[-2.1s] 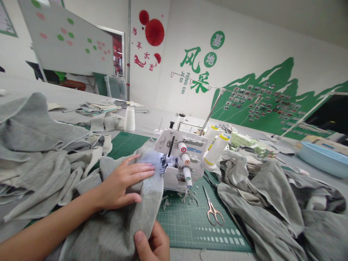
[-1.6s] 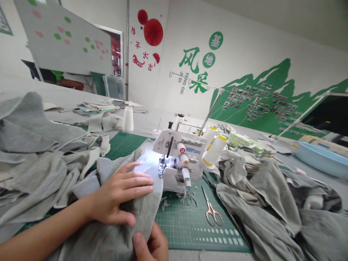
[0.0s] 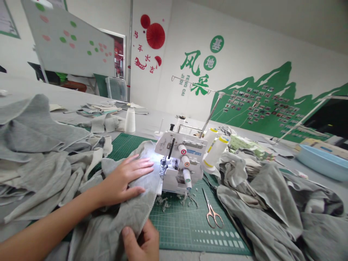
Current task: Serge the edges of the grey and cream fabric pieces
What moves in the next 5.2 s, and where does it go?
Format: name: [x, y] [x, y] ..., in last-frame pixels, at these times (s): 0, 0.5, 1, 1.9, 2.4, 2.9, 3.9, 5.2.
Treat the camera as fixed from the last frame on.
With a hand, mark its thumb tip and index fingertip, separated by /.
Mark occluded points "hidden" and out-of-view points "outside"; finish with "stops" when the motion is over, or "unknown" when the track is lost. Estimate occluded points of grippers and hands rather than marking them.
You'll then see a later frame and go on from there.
grey fabric piece: [120, 209] [122, 199] [129, 197] [130, 188] [128, 200] [130, 184] [129, 180] [130, 170]
left hand: [145, 192]/[156, 170] [129, 187]/[135, 168] [133, 155]/[135, 155] [145, 211]/[139, 218] [146, 196]/[157, 180] [139, 207]/[146, 204] [144, 197]/[144, 198] [141, 205]/[158, 194]
right hand: [126, 225]/[124, 219] [124, 219]/[130, 209] [148, 217]/[149, 213] [149, 217]/[137, 221] [152, 218]/[137, 226] [145, 218]/[134, 235] [143, 218]/[132, 236] [142, 217]/[133, 230]

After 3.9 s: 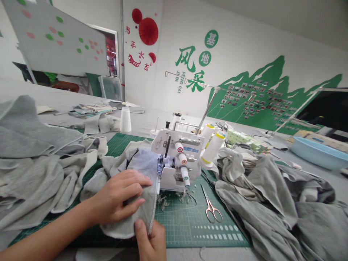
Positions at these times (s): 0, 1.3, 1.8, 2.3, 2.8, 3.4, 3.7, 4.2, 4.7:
grey fabric piece: [125, 181] [125, 171] [125, 167] [126, 163] [125, 159] [117, 154] [114, 154] [115, 154] [108, 154]
rose-gold scissors: [210, 207] [210, 207] [210, 207] [210, 207] [207, 207] [212, 210] [212, 209] [201, 213] [152, 185]
left hand: [140, 198]/[141, 199] [138, 206]/[155, 194] [137, 196]/[156, 190] [140, 192]/[153, 184] [136, 179]/[150, 180] [152, 170]/[149, 172] [152, 165]/[153, 163] [154, 163]/[152, 164] [149, 163]/[143, 168]

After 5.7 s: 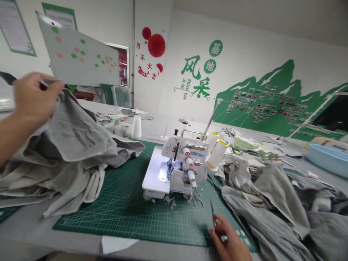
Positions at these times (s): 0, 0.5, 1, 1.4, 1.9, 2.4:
grey fabric piece: [76, 130] [59, 135] [39, 140] [50, 146] stops
rose-gold scissors: [214, 220] [219, 211] stops
right hand: [211, 230]/[210, 218] [221, 219]/[218, 210] [221, 220]/[217, 211] [222, 220]/[218, 211] stops

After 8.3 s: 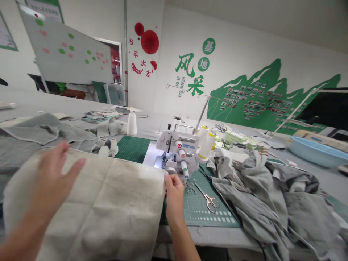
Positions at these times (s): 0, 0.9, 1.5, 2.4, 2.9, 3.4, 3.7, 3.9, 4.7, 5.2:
cream fabric piece: [92, 207] [96, 204] [94, 204] [95, 204] [97, 203] [96, 203] [96, 203] [97, 202] [97, 197] [98, 196]
right hand: [166, 173]/[167, 183] [163, 181]/[161, 192] [161, 182]/[159, 194] [161, 184]/[159, 194] [161, 184]/[159, 195] [160, 185]/[157, 195] [160, 185]/[157, 195] [159, 185]/[156, 196] [146, 195]/[144, 205] [143, 198]/[139, 205]

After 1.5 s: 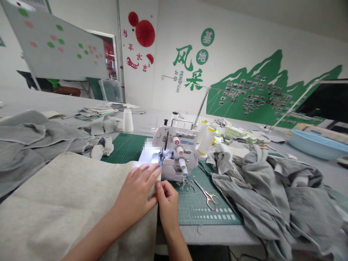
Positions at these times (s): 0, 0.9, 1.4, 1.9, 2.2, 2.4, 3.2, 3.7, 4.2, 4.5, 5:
cream fabric piece: [82, 210] [83, 209] [84, 209] [83, 209] [84, 209] [85, 207] [84, 202] [85, 201] [86, 197] [86, 197] [87, 194]
left hand: [154, 188]/[163, 170] [154, 187]/[162, 169] [154, 190]/[161, 170] [150, 198]/[159, 176] [151, 194]/[159, 173] [150, 190]/[159, 171] [151, 206]/[158, 182] [150, 195]/[158, 175] [151, 185]/[158, 170] [152, 180]/[158, 167] [154, 174]/[158, 162]
right hand: [158, 182]/[155, 194] [158, 184]/[155, 195] [157, 184]/[155, 196] [156, 186]/[153, 196] [156, 185]/[153, 196] [156, 186]/[153, 197] [141, 197]/[139, 208] [138, 200]/[133, 208] [138, 199]/[133, 206] [137, 200]/[133, 210] [137, 202]/[136, 211]

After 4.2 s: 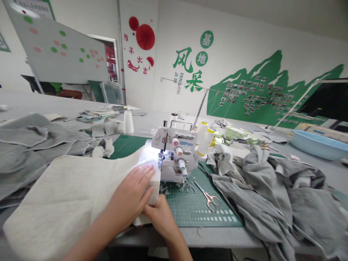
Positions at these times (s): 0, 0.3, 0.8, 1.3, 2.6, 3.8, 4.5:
cream fabric piece: [86, 198] [86, 197] [86, 195] [87, 193] [88, 188] stops
left hand: [150, 186]/[157, 171] [151, 181]/[157, 168] [153, 175]/[157, 163] [149, 185]/[158, 177] [145, 191]/[159, 181] [146, 190]/[160, 173] [154, 193]/[160, 169]
right hand: [137, 200]/[133, 207] [136, 201]/[133, 211] [136, 203]/[135, 212] [140, 198]/[137, 212] [116, 232]/[116, 205] [104, 230]/[112, 196] [108, 231]/[111, 192]

